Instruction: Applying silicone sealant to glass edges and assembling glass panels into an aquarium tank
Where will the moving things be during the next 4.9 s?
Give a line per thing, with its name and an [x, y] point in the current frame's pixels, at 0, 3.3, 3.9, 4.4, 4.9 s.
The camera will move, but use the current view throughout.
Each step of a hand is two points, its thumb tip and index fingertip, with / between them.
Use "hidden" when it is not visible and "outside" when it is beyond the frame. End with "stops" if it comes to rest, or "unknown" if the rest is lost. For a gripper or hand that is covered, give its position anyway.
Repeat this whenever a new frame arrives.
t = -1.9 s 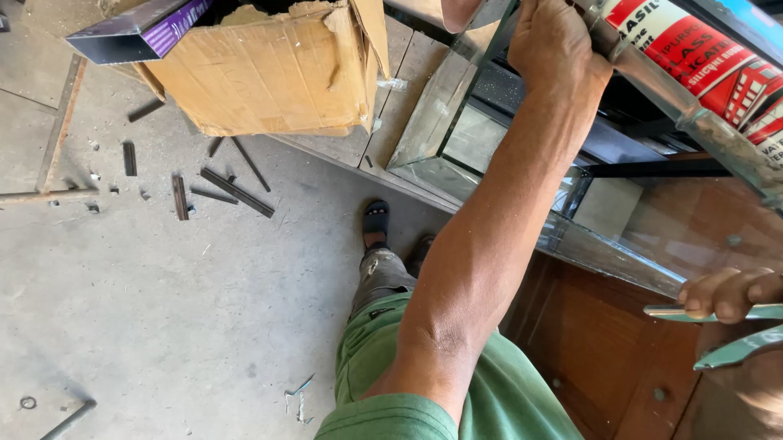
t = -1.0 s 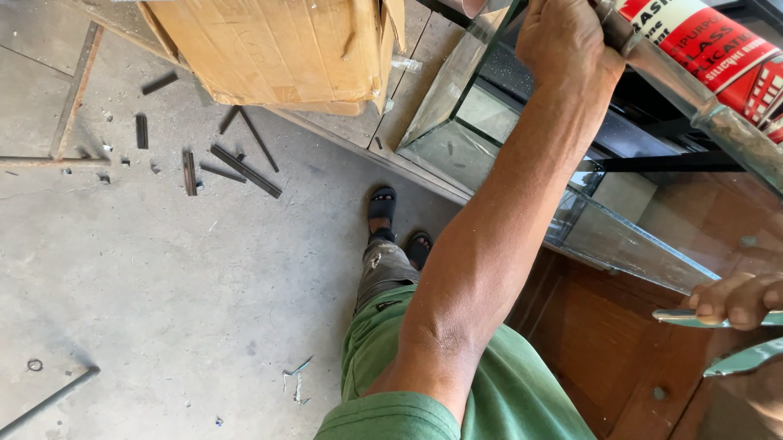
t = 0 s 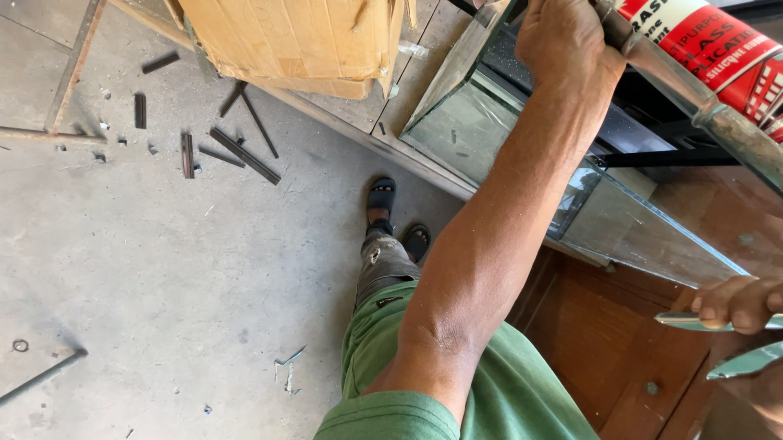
caulking gun with red and white silicone cartridge: [744, 90] [681, 49] [655, 42] [680, 43] outside
left hand: outside [538, 50]/[546, 26] [520, 41]/[540, 48] [607, 25]/[624, 27] outside

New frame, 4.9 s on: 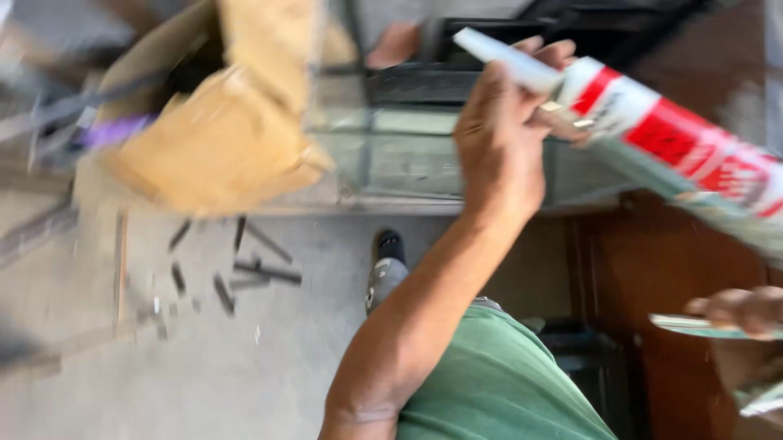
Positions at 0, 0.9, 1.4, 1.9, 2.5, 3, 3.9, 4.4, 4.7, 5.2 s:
caulking gun with red and white silicone cartridge: [703, 171] outside outside [760, 392] [748, 387] outside outside stops
left hand: [505, 68]/[536, 46] [754, 214]/[753, 202] [720, 161]/[732, 155] [761, 150]/[748, 173] [697, 172]/[680, 143] [738, 199]/[723, 153] [768, 190]/[746, 201] [775, 211]/[765, 212] [764, 209]/[761, 211] [768, 201]/[773, 198]

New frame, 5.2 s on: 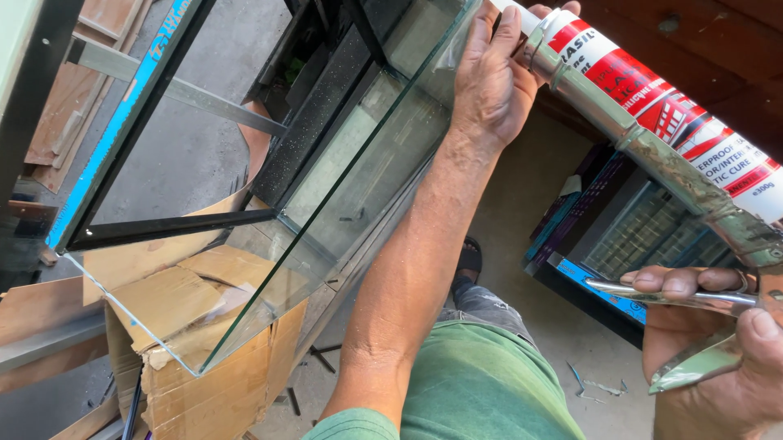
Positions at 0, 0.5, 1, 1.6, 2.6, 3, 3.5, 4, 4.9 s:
caulking gun with red and white silicone cartridge: [679, 144] [681, 137] [682, 138] [684, 134] [675, 142] [666, 149] [663, 153] [654, 164] [623, 189]
left hand: [511, 9]/outside [511, 11]/outside [512, 10]/outside [519, 10]/outside [515, 16]/[518, 2] [512, 21]/[513, 16] [507, 30]/[509, 21] [503, 38]/[498, 41] [488, 61]/[480, 63]
right hand: [751, 321]/[701, 290] [755, 318]/[710, 287] [762, 312]/[713, 290] [767, 307]/[717, 312] [755, 321]/[704, 325] [748, 326]/[697, 329] [744, 340]/[695, 338] [732, 351]/[683, 350] [696, 376]/[653, 373]

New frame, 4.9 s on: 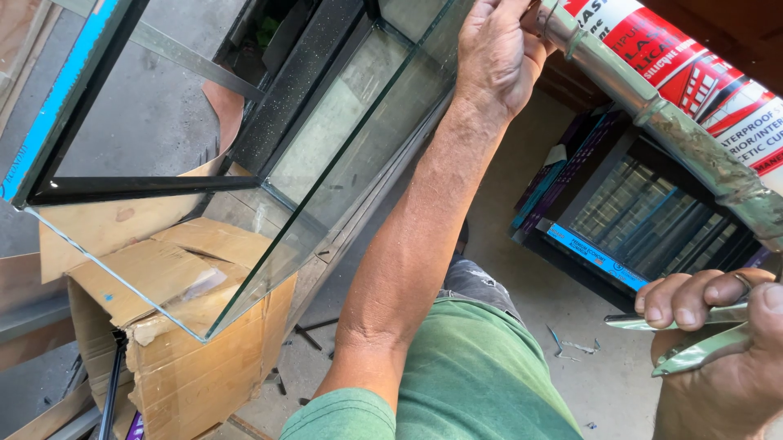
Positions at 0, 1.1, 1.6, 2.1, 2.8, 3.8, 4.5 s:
caulking gun with red and white silicone cartridge: [695, 110] [654, 154] [630, 180] [608, 201] [596, 212] [561, 253] [531, 283]
left hand: outside [506, 20]/[495, 28] [489, 43]/[478, 52] [473, 63]/[464, 71] [461, 70]/[458, 71] [434, 111]/[425, 112] [410, 140]/[404, 140]
right hand: [766, 294]/[714, 298] [715, 338]/[668, 337] [692, 361]/[647, 358] [667, 383]/[625, 376] [652, 395]/[615, 389] [620, 432]/[586, 421] outside

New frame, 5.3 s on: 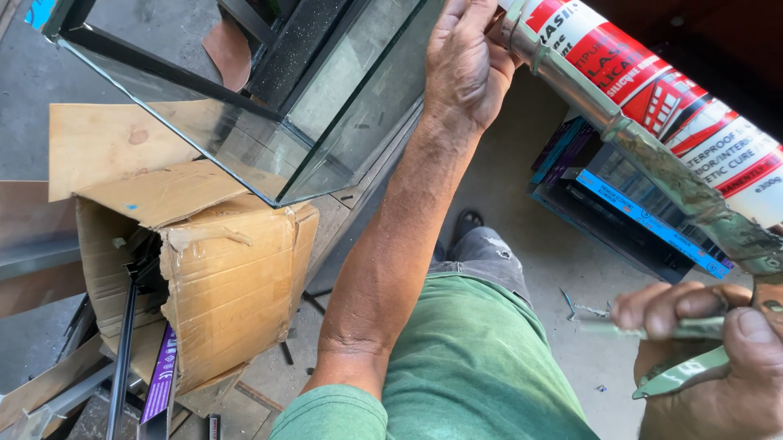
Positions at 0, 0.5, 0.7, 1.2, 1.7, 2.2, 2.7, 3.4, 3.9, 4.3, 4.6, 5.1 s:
caulking gun with red and white silicone cartridge: [661, 130] [663, 121] [656, 126] [629, 164] [606, 188] [587, 214] [564, 242] [533, 267] [509, 292] [486, 309] [471, 324] [445, 350]
left hand: outside outside outside [481, 24]/[471, 25] [460, 53]/[451, 53] [444, 76]/[436, 72] [421, 94]/[419, 90] [398, 121]/[389, 121] [376, 141]/[373, 131] [357, 154]/[360, 139] [344, 166]/[347, 146] [322, 188]/[322, 177]
right hand: [738, 320]/[682, 306] [760, 306]/[704, 297] [745, 316]/[693, 306] [700, 356]/[658, 341] [678, 381]/[643, 366] [662, 403]/[628, 388] [639, 428]/[608, 415] outside/[584, 438] outside outside outside outside

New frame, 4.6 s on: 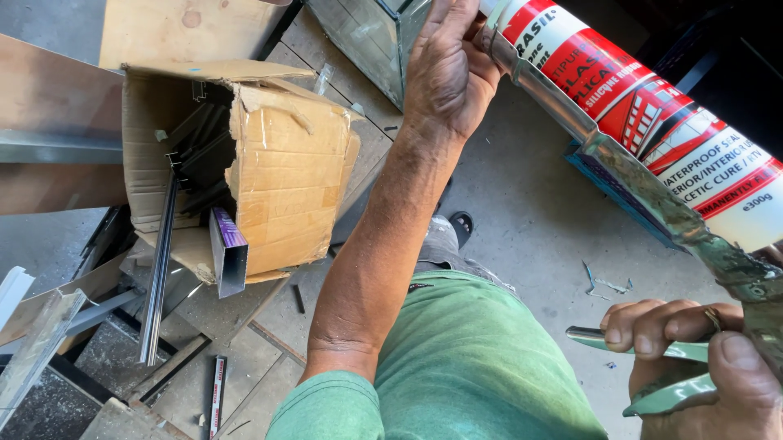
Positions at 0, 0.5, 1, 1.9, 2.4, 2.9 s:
caulking gun with red and white silicone cartridge: [636, 139] [601, 168] [583, 181] outside outside outside
left hand: outside [444, 14]/[446, 3] [426, 30]/[428, 8] [411, 20]/outside [443, 67]/[375, 30] [494, 154]/[466, 153]
right hand: [727, 344]/[682, 332] [692, 370]/[647, 359] [671, 379]/[638, 364] outside unknown

